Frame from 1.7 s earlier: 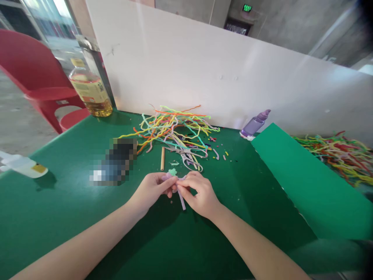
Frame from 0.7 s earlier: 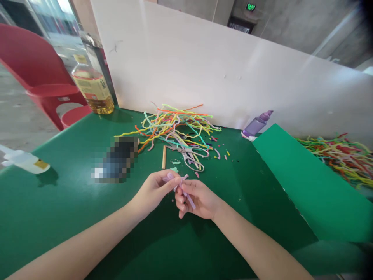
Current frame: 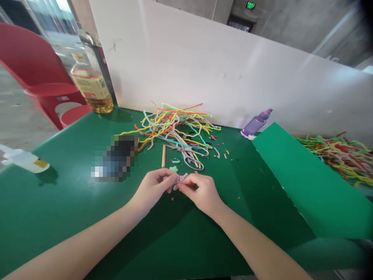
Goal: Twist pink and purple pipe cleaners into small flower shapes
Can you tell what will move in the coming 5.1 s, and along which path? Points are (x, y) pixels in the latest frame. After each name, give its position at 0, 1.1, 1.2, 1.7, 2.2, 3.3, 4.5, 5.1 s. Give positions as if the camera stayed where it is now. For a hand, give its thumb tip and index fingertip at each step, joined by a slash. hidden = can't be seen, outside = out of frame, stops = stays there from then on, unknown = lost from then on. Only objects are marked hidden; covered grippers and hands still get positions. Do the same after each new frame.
lilac pipe cleaner flower: (177, 180) (178, 176) (177, 174) (178, 172) (179, 174) (176, 176) (180, 179) (178, 181)
right hand: (180, 185)/(181, 189) (180, 186)/(184, 189) (180, 184)/(182, 188) (184, 181)/(178, 186) (186, 179)/(187, 186) (186, 175)/(180, 188) (192, 172)/(185, 175) (191, 187)/(186, 190)

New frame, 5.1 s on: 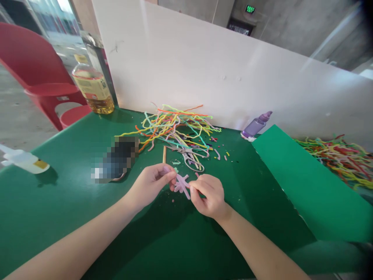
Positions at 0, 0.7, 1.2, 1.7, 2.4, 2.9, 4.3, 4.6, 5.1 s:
left hand: (178, 172)/(175, 181) (182, 179)/(182, 178) (181, 179)/(180, 181) (183, 180)/(183, 182) (184, 181)/(184, 182) (184, 181)/(183, 182) (185, 186)/(183, 188) (184, 181)/(182, 186) (182, 178)/(179, 184)
right hand: (193, 189)/(188, 192) (186, 182)/(183, 183) (187, 183)/(186, 184) (189, 180)/(190, 184) (187, 181)/(184, 181) (188, 180)/(186, 182) (188, 182)/(186, 182) (188, 180)/(186, 180) (186, 183)/(180, 183)

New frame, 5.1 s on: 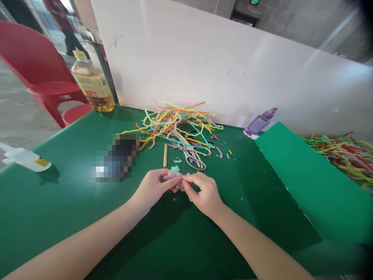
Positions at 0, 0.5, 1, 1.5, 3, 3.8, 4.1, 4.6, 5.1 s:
left hand: (182, 177)/(180, 184) (183, 177)/(182, 181) (180, 174)/(180, 180) (177, 170)/(181, 175) (182, 174)/(183, 175) (182, 175)/(180, 183) (181, 178)/(178, 184) (181, 178)/(180, 182) (183, 179)/(183, 182)
right hand: (186, 182)/(181, 182) (186, 183)/(184, 189) (185, 184)/(179, 182) (184, 179)/(182, 180) (187, 176)/(185, 178) (186, 176)/(186, 185) (185, 184)/(183, 191) (186, 179)/(182, 196) (181, 185)/(180, 188)

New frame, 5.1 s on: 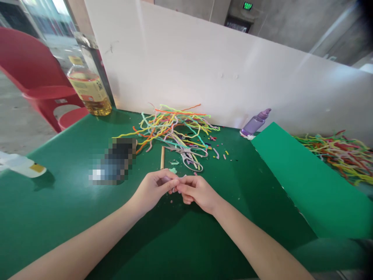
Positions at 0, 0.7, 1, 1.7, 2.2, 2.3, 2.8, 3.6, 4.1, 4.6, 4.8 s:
left hand: (180, 181)/(179, 184) (176, 181)/(178, 178) (169, 168)/(180, 175) (178, 179)/(168, 197) (177, 178)/(173, 194) (178, 179)/(173, 195) (177, 174)/(174, 193) (177, 176)/(177, 190) (182, 184)/(180, 183) (181, 181)/(181, 185) (181, 179)/(181, 186)
right hand: (178, 187)/(176, 190) (182, 190)/(178, 193) (181, 184)/(179, 192) (176, 192)/(181, 198) (180, 190)/(175, 193) (180, 190)/(175, 191) (181, 189)/(176, 188) (183, 188)/(181, 189) (184, 183)/(182, 183) stops

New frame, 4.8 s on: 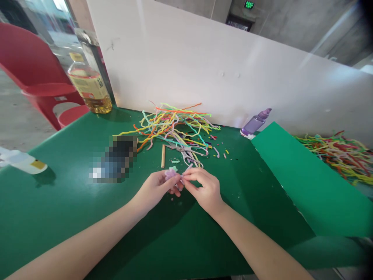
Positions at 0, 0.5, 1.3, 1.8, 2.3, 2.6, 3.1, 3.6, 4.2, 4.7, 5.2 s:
left hand: (182, 176)/(182, 184) (179, 175)/(182, 183) (177, 171)/(179, 181) (179, 174)/(178, 181) (181, 178)/(181, 185) (180, 177)/(179, 186) (181, 177)/(180, 187) (183, 183)/(185, 187) (182, 179)/(180, 186) (181, 176)/(180, 184) (183, 186)/(182, 189)

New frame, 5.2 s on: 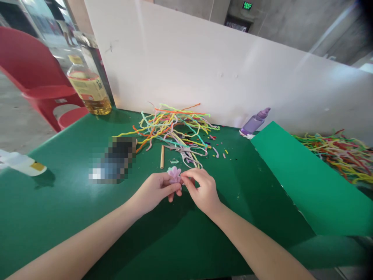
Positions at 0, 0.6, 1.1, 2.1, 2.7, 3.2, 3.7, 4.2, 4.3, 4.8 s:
lilac pipe cleaner flower: (175, 176) (176, 177) (175, 177) (175, 177) (173, 176) (173, 175) (167, 171) (171, 174) stops
left hand: (182, 186)/(180, 190) (181, 180)/(179, 192) (178, 178)/(172, 189) (177, 178)/(176, 191) (176, 174)/(177, 186) (177, 177)/(178, 187) (172, 170)/(173, 180) (176, 177)/(177, 186) stops
right hand: (185, 177)/(182, 179) (183, 179)/(181, 181) (187, 177)/(185, 177) (183, 183)/(180, 185) (182, 184)/(181, 185) (181, 184)/(176, 184) (182, 174)/(175, 184) (179, 182)/(176, 191) (179, 182)/(177, 190) (178, 185)/(182, 190)

